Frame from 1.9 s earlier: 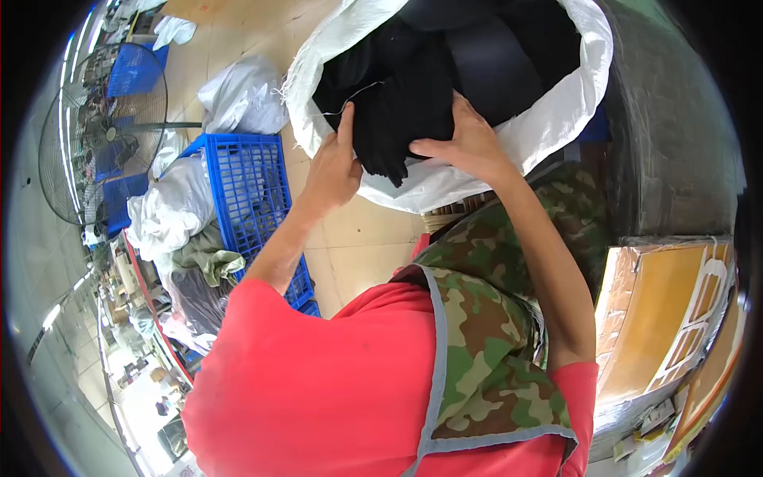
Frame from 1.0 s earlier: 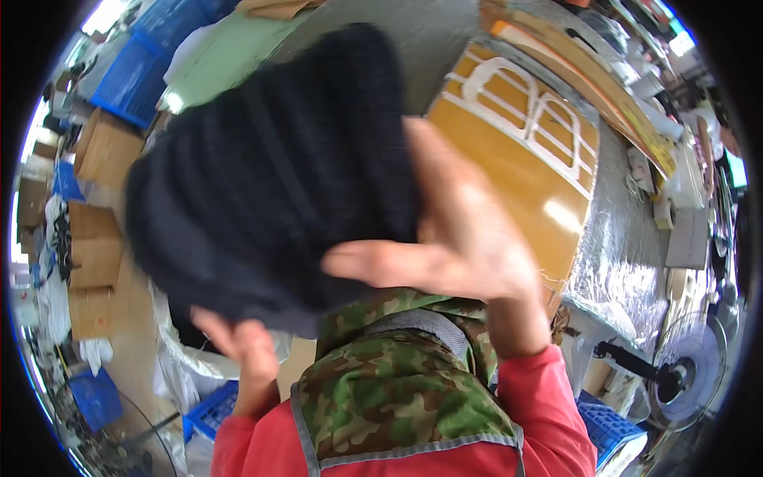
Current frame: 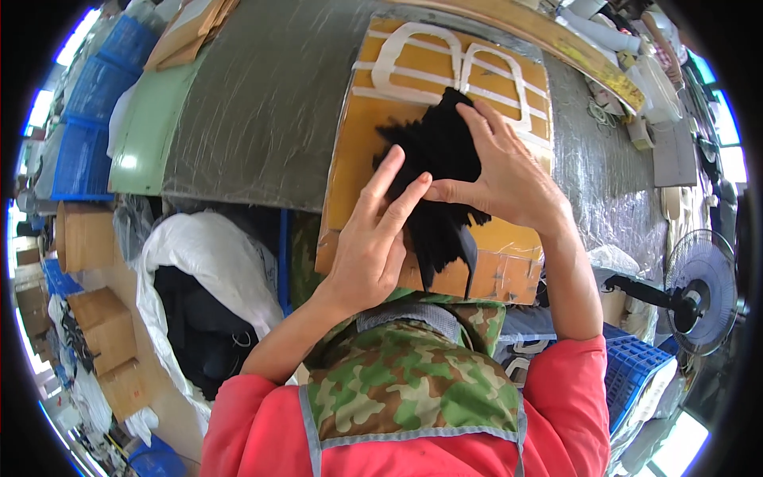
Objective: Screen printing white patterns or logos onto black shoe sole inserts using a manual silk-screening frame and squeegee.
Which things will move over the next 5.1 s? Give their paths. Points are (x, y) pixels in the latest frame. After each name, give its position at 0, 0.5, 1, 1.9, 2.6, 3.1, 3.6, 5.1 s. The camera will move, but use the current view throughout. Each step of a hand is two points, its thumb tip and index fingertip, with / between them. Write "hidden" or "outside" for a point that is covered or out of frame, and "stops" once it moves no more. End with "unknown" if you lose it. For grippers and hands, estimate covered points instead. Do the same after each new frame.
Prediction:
tall stack of black inserts: (435, 185) (454, 197) (441, 185) (445, 201) (459, 221) (447, 223) (419, 190) (436, 189)
shorter stack of black inserts: hidden hidden hidden (495, 152) (554, 158) (544, 203) stops
left hand: (394, 230)/(425, 178) (421, 258)/(449, 245) (391, 206)/(450, 170) (410, 219)/(480, 188) (422, 231)/(500, 193) (392, 211)/(471, 168) (398, 189)/(432, 134) (362, 163)/(384, 131)
right hand: (428, 198)/(475, 107) (454, 202)/(465, 115) (448, 210)/(467, 129) (507, 185)/(498, 136) (571, 162)/(568, 152) (547, 207)/(575, 163) (429, 202)/(442, 113) (422, 244)/(473, 157)

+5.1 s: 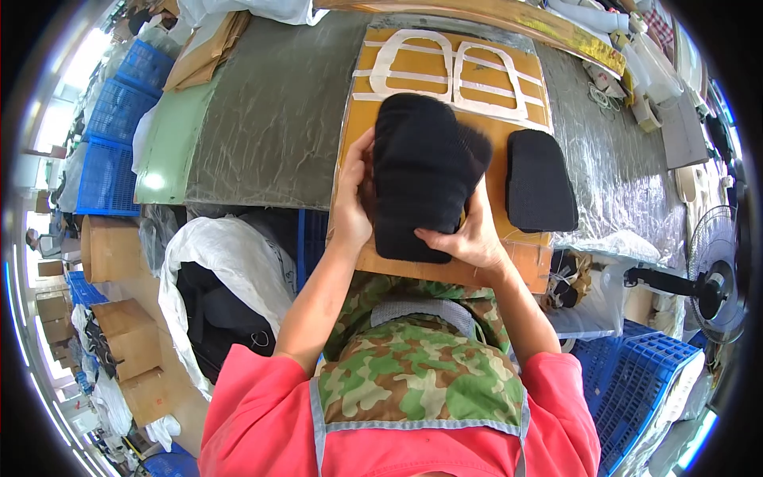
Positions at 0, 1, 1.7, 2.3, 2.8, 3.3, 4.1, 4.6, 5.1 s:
tall stack of black inserts: (423, 173) (406, 164) (417, 201) (416, 215) (412, 200) (398, 210) stops
shorter stack of black inserts: (540, 181) (540, 181) (540, 181) (536, 192) (492, 216) (482, 238) (448, 241) (447, 233) (447, 233)
black mesh insert: hidden hidden hidden hidden hidden hidden (227, 315) (224, 317) (399, 293)
left hand: (354, 156)/(376, 128) (353, 160)/(367, 127) (339, 148)/(369, 147) (405, 125)/(438, 172) (395, 183)/(392, 126) (317, 227)/(292, 173) (209, 333)/(194, 313) (241, 348)/(238, 332) (245, 380)/(236, 380)
right hand: (420, 232)/(461, 143) (420, 243)/(449, 138) (429, 194)/(435, 198) (541, 180)/(560, 156) (491, 217)/(525, 181) (486, 205)/(512, 145) (426, 269)/(413, 196) (426, 333)/(435, 233) (420, 312)/(411, 273)

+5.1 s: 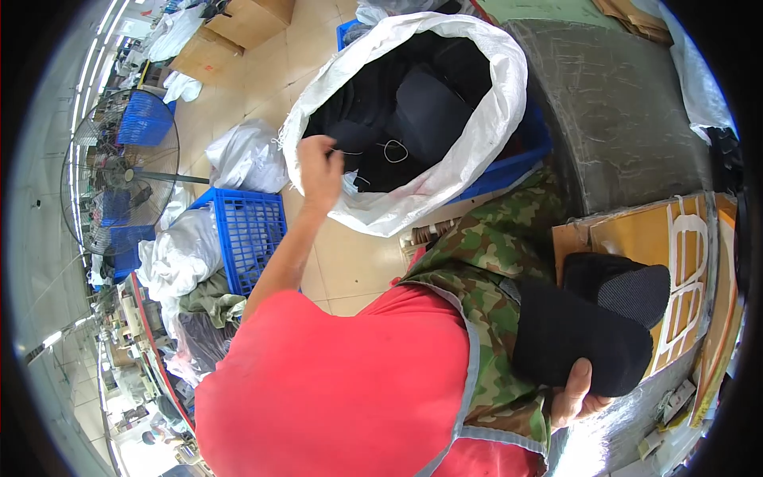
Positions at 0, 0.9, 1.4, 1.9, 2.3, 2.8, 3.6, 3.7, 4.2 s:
black mesh insert: (582, 339) (568, 342) (557, 344) (595, 371) (638, 458) (673, 361) hidden hidden hidden
small bunch of black inserts: hidden hidden (337, 122) (346, 103) (631, 164) (647, 314) (660, 333) (668, 337) (673, 377)
left hand: (342, 155)/(335, 145) (310, 150)/(286, 121) (304, 141)/(293, 110) (310, 113)/(281, 44) (605, 107)/(628, 78) (662, 309)/(680, 289) (675, 326)/(696, 319) (681, 324)/(698, 312) (697, 357)/(701, 343)
right hand: (578, 367)/(599, 343) (563, 366)/(579, 347) (555, 360)/(564, 347) (595, 400)/(606, 394) outside (593, 384)/(651, 353) (643, 394)/(676, 371) (666, 414)/(684, 409) (658, 447)/(678, 437)

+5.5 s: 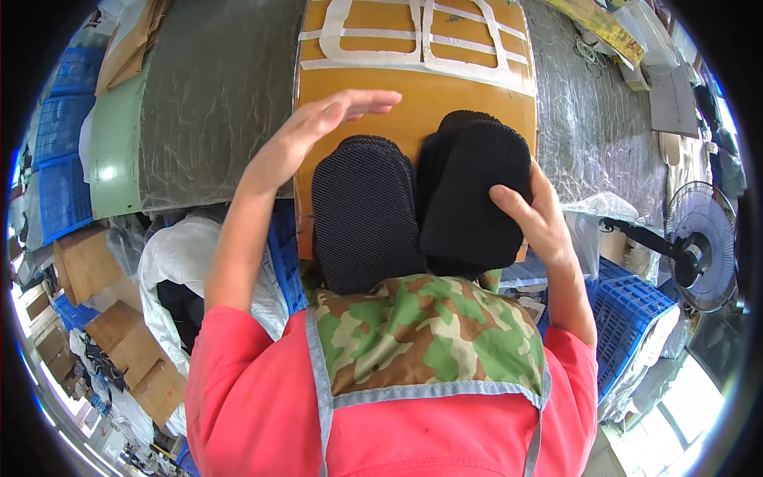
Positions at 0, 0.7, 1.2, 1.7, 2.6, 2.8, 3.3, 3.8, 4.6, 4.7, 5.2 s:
shorter stack of black inserts: (471, 197) (474, 219) (456, 207) (479, 220) (473, 194) (477, 195) (483, 202) (479, 210) (463, 212) stops
black mesh insert: hidden hidden hidden hidden hidden hidden hidden hidden hidden (467, 214) (510, 183)
left hand: (348, 107)/(395, 103) (452, 122)/(461, 86) (336, 164)/(356, 127) (272, 183)/(318, 132) (324, 162)/(329, 101) (380, 152)/(399, 110) (428, 171)/(418, 162) (445, 133)/(441, 125) (343, 185)/(354, 136) (349, 206)/(355, 151) (343, 226)/(358, 219)
right hand: (495, 189)/(494, 153) (538, 231)/(512, 205) (480, 219)/(490, 143) (531, 247)/(541, 198) (506, 152)/(498, 108) (501, 170)/(497, 118) (520, 175)/(527, 125) (535, 187)/(534, 136) (487, 191)/(494, 134) (489, 197)/(489, 147) (541, 135)/(536, 125)

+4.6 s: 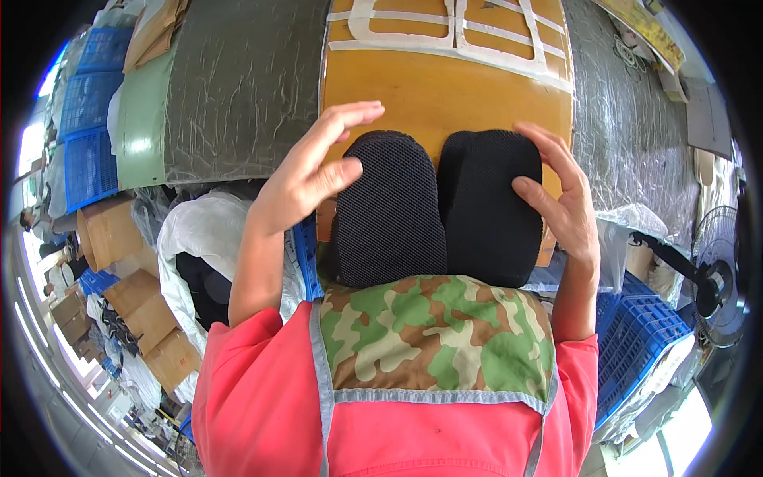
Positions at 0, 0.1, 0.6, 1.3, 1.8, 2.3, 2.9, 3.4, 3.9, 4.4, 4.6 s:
black mesh insert: hidden (491, 208) (623, 242) (561, 228) (501, 7) outside outside outside outside outside outside
black mesh insert: hidden (388, 210) (395, 199) (384, 200) (335, 122) (391, 36) (405, 8) (409, 10) stops
left hand: (360, 167)/(378, 116) (367, 190)/(378, 132) (361, 210)/(377, 204) (339, 161)/(342, 145) (309, 95)/(299, 36) (375, 13)/outside (416, 4)/outside (422, 3)/outside (425, 5)/outside outside (416, 2)/outside
right hand: (517, 186)/(528, 125) (518, 193)/(522, 139) (579, 131)/(574, 120) (578, 122)/(581, 111) outside (458, 9)/outside (458, 4)/outside (472, 12)/outside (463, 18)/outside (470, 3)/outside (469, 2)/outside

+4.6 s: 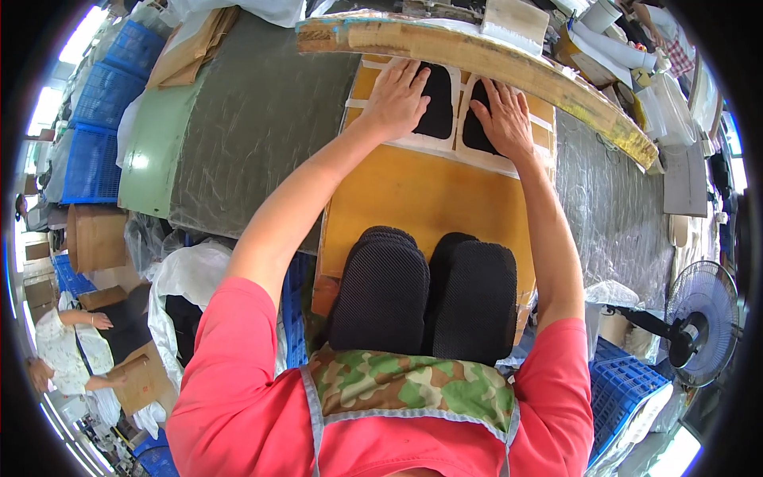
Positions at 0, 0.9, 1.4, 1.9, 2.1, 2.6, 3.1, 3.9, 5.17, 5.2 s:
wooden silk-screen frame: (483, 57) (483, 57) (483, 57) (487, 61) (461, 101) (454, 104) (458, 102) (447, 104) stops
squeegee: (514, 23) (514, 23) (514, 23) (514, 23) (514, 23) (506, 62) (478, 59) (507, 72) (497, 55) (495, 54)
left hand: (429, 99)/(425, 70) (451, 129)/(451, 89) (423, 97)/(422, 68) (272, 47)/(320, 15) (310, 122)/(337, 94) (353, 164)/(357, 147) stops
right hand: (474, 103)/(487, 75) (459, 120)/(477, 83) (496, 110)/(502, 94) (608, 148)/(608, 136) (618, 110)/(615, 101) (514, 73)/(511, 57) (482, 73)/(475, 64) (534, 85)/(538, 77) (513, 68)/(515, 53) (511, 67)/(512, 52)

